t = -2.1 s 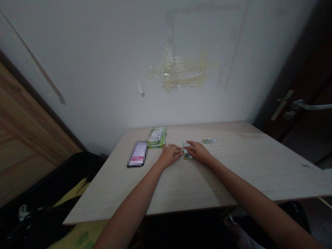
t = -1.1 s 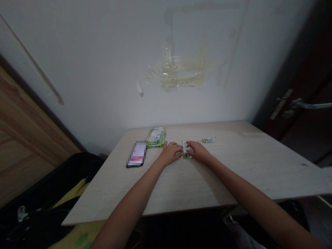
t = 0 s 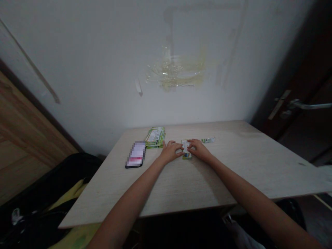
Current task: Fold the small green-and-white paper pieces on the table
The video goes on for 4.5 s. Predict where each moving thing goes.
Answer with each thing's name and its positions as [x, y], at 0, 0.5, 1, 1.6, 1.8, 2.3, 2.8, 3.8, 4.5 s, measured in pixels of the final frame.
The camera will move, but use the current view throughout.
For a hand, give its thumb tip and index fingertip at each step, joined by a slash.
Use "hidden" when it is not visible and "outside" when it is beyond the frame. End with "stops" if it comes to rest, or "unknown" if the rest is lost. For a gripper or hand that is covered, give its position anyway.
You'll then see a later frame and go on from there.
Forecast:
right hand: [188, 149]/[188, 149] [190, 147]/[189, 147] [191, 150]/[189, 148] [191, 157]/[189, 148] [192, 159]/[189, 148] [191, 158]/[189, 148] [190, 149]/[187, 146] [189, 147]/[188, 145] [188, 144]/[186, 141]

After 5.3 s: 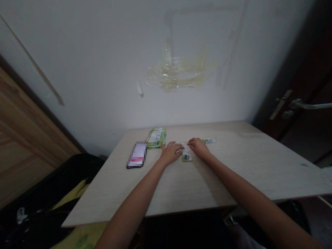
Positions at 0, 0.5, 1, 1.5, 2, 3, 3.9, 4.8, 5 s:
left hand: [183, 151]/[184, 148] [181, 149]/[184, 146] [183, 149]/[183, 147] [184, 150]/[184, 147] [183, 150]/[184, 147] [183, 151]/[184, 147] [182, 153]/[182, 148] [182, 154]/[183, 155] [182, 151]/[182, 153]
right hand: [189, 145]/[187, 145] [189, 146]/[188, 145] [189, 148]/[188, 145] [190, 152]/[187, 145] [190, 157]/[187, 146] [191, 162]/[187, 147] [189, 159]/[186, 155] [191, 155]/[187, 152] [189, 156]/[187, 152]

